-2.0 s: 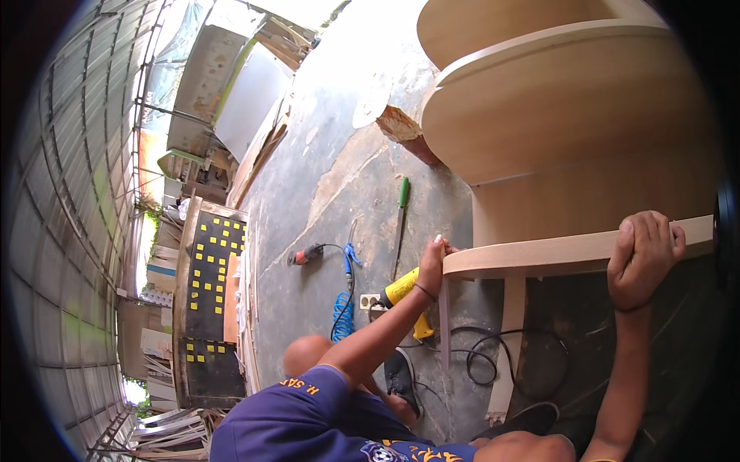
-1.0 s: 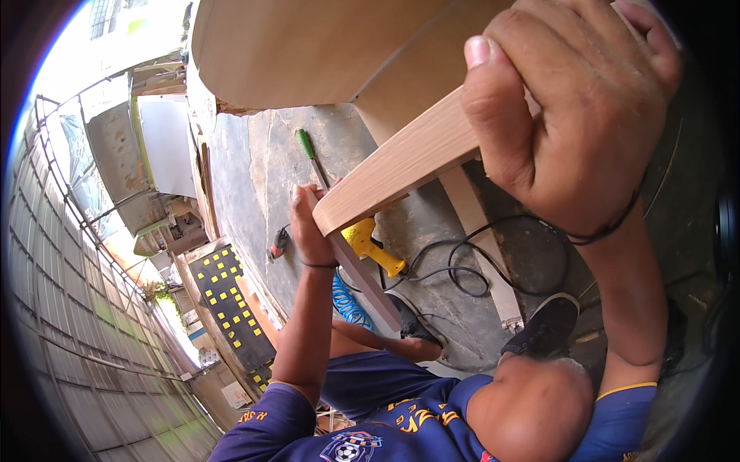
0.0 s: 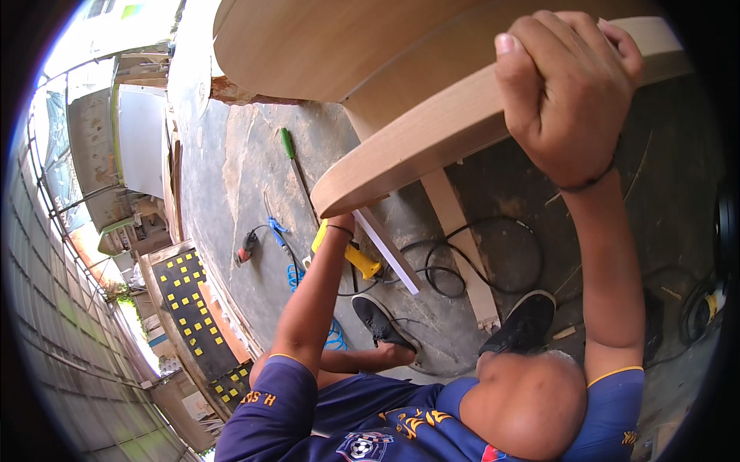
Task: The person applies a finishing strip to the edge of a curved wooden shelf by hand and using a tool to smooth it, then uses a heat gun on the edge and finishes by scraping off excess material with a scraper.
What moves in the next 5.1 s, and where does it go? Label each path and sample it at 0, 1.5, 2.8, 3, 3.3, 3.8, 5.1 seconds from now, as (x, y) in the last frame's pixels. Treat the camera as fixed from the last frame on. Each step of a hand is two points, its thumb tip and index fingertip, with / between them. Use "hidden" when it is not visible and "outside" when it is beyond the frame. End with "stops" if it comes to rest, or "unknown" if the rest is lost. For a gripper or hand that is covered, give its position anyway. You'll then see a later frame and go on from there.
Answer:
white flat block with green and black print: (379, 240) (312, 240) (344, 246) (364, 229) (379, 252) (357, 251) (364, 261)
left hand: (353, 188)/(348, 175) (266, 149)/(295, 136) (299, 161)/(319, 161) (270, 193)/(297, 179) (306, 213)/(335, 206) (330, 192)/(350, 199) (364, 186)/(386, 202)
right hand: (509, 38)/(519, 51) (509, 61)/(519, 56) (505, 48)/(518, 43) (438, 62)/(442, 33) (420, 138)/(483, 84) (420, 158)/(488, 87) (410, 130)/(483, 93)

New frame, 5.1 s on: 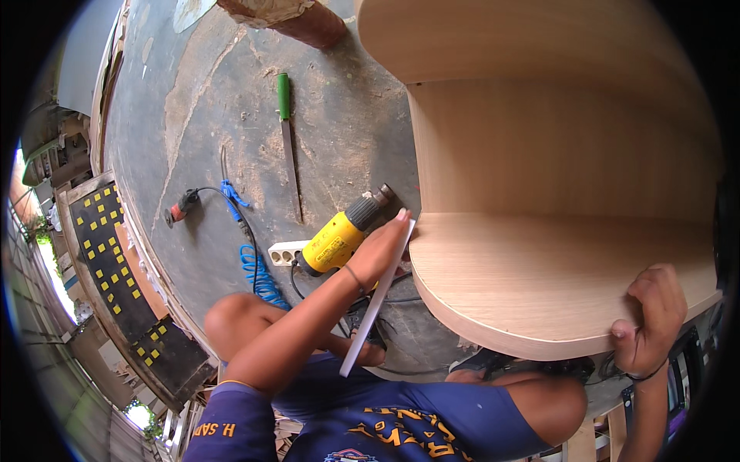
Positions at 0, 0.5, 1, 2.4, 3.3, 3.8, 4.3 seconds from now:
white flat block with green and black print: (379, 298) (370, 352) (367, 355) (367, 298) stops
left hand: (403, 214)/(415, 232) (394, 287)/(404, 279) (398, 256)/(411, 286) (431, 282)/(429, 257) (434, 284)/(438, 251) (436, 283)/(442, 249) (442, 273)/(456, 248)
right hand: (611, 329)/(638, 295) (605, 339)/(639, 297) (611, 325)/(638, 298) (438, 304)/(445, 276) (429, 298)/(447, 273) (433, 298)/(446, 268) (522, 330)/(567, 274)

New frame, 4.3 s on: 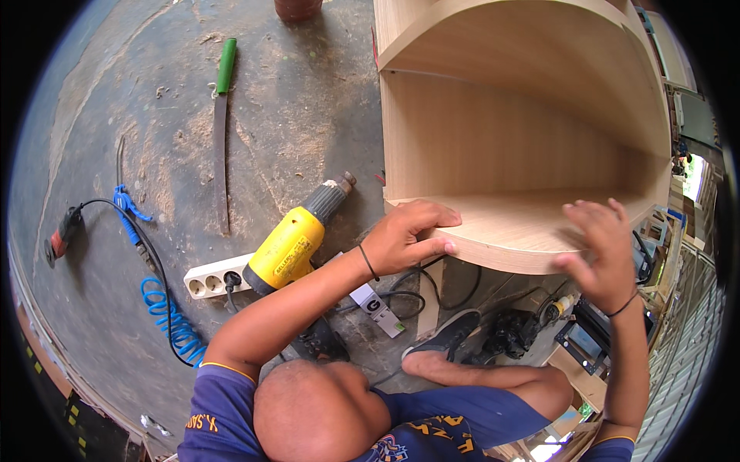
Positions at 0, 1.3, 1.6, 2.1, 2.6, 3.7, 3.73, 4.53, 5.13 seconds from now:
white flat block with green and black print: (368, 299) (383, 285) (392, 289) (509, 207) (538, 244) (441, 265) (437, 266) (558, 235) (603, 237)
left hand: (449, 248)/(454, 222) (342, 283)/(342, 275) (351, 306)/(353, 290) (435, 214)/(416, 210) (456, 204)/(430, 222) (434, 187)/(407, 197) (429, 186)/(402, 195) (469, 198)/(439, 213) (512, 213)/(488, 220)
right hand: (557, 258)/(573, 209) (614, 245)/(602, 207) (610, 246)/(599, 206) (604, 258)/(601, 199) (595, 262)/(596, 205) (601, 251)/(600, 219) (601, 251)/(600, 219) (591, 257)/(599, 215) (590, 253)/(599, 217)

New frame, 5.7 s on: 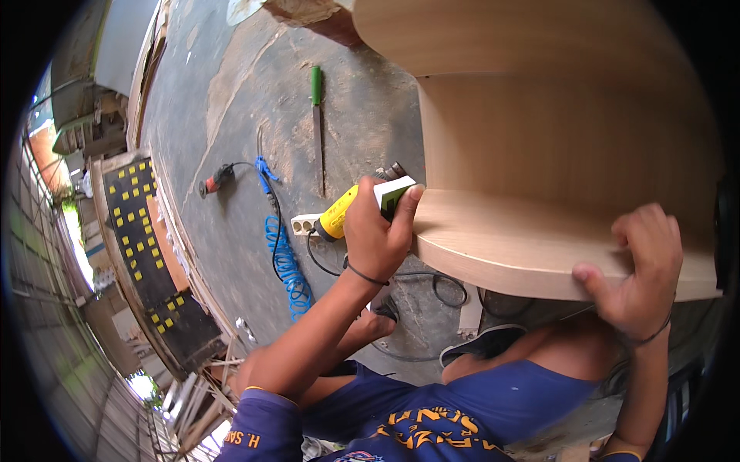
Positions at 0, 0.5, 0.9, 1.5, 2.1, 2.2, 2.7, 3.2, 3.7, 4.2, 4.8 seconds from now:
white flat block with green and black print: (393, 199) (385, 244) (391, 242) (370, 272) (373, 287) (377, 269) (422, 291) (483, 228) (476, 341) (486, 327) (483, 322)
left hand: (413, 188)/(393, 191) (380, 168)/(375, 173) (359, 178)/(371, 165) (356, 194)/(366, 196) (385, 207)/(376, 220) (398, 184)/(385, 206) (546, 220)/(492, 194) (538, 250)/(503, 224) (489, 356)/(472, 326) (528, 261)/(526, 143) (579, 168)/(574, 183)
right hand: (576, 272)/(624, 244) (593, 247)/(627, 233) (594, 244)/(622, 237) (603, 236)/(613, 231) (614, 263)/(612, 256) (616, 262)/(613, 257) (612, 257)/(609, 249) (612, 256)/(609, 249) (529, 344)/(549, 325) (505, 352)/(511, 335) (507, 345)/(515, 333)

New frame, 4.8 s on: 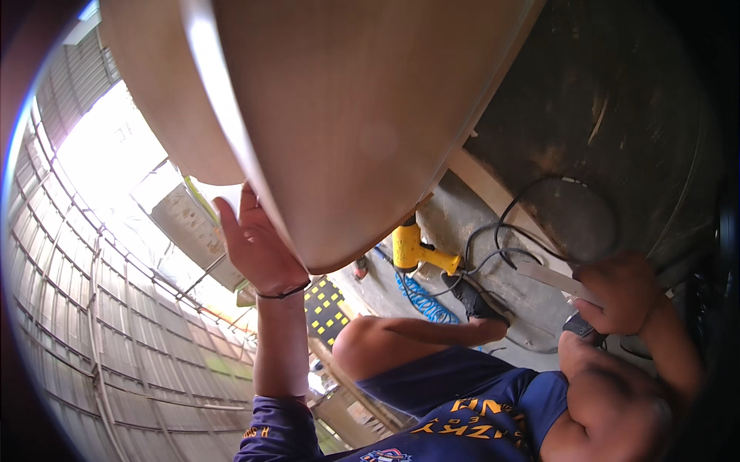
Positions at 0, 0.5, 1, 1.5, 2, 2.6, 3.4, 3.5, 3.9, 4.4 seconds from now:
white flat block with green and black print: (557, 283) (551, 257) (580, 262) (490, 299) (505, 271) (531, 284) stops
yellow heat gun: (412, 247) (412, 247) (412, 247) (412, 247) (409, 234) (420, 223) (279, 288) (243, 298) hidden hidden
left hand: (221, 201)/(269, 167) (322, 243)/(322, 231) (368, 228)/(348, 223) (388, 227)/(373, 211) (388, 226)/(387, 219) (407, 248)/(413, 239) (292, 289)/(304, 262) (303, 282)/(320, 255) (466, 273)/(454, 247) (451, 277)/(453, 265)
right hand: (583, 306)/(587, 284) (559, 297)/(567, 270) (588, 306)/(593, 281) (477, 342)/(472, 324) (490, 292)/(492, 279) (473, 280)/(483, 244) (310, 371)/(331, 351) (285, 386)/(304, 367) unknown

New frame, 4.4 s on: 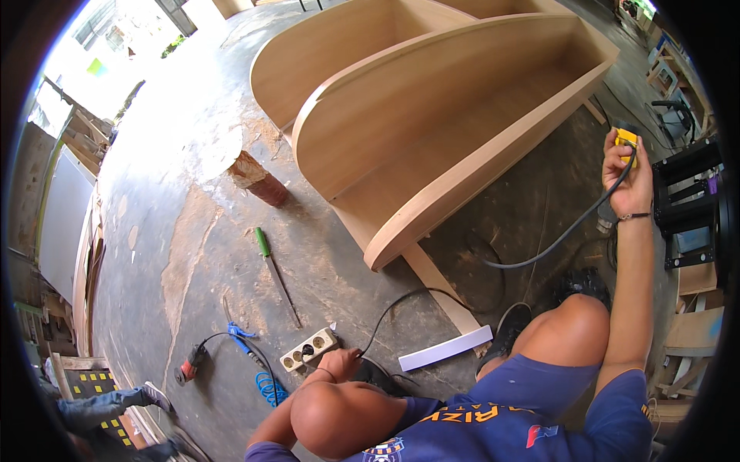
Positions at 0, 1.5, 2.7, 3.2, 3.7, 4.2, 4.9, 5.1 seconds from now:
yellow heat gun: (624, 143) (534, 173) (304, 432) (303, 439) (303, 439) hidden hidden hidden
white power strip: (309, 350) (292, 459) hidden outside hidden hidden hidden hidden
left hand: (359, 363)/(357, 355) outside unknown
right hand: (636, 134)/(613, 128) (620, 102)/(546, 180) outside outside/(321, 461) (583, 461)/(588, 438) outside (695, 309)/(688, 304) (698, 272)/(691, 271)

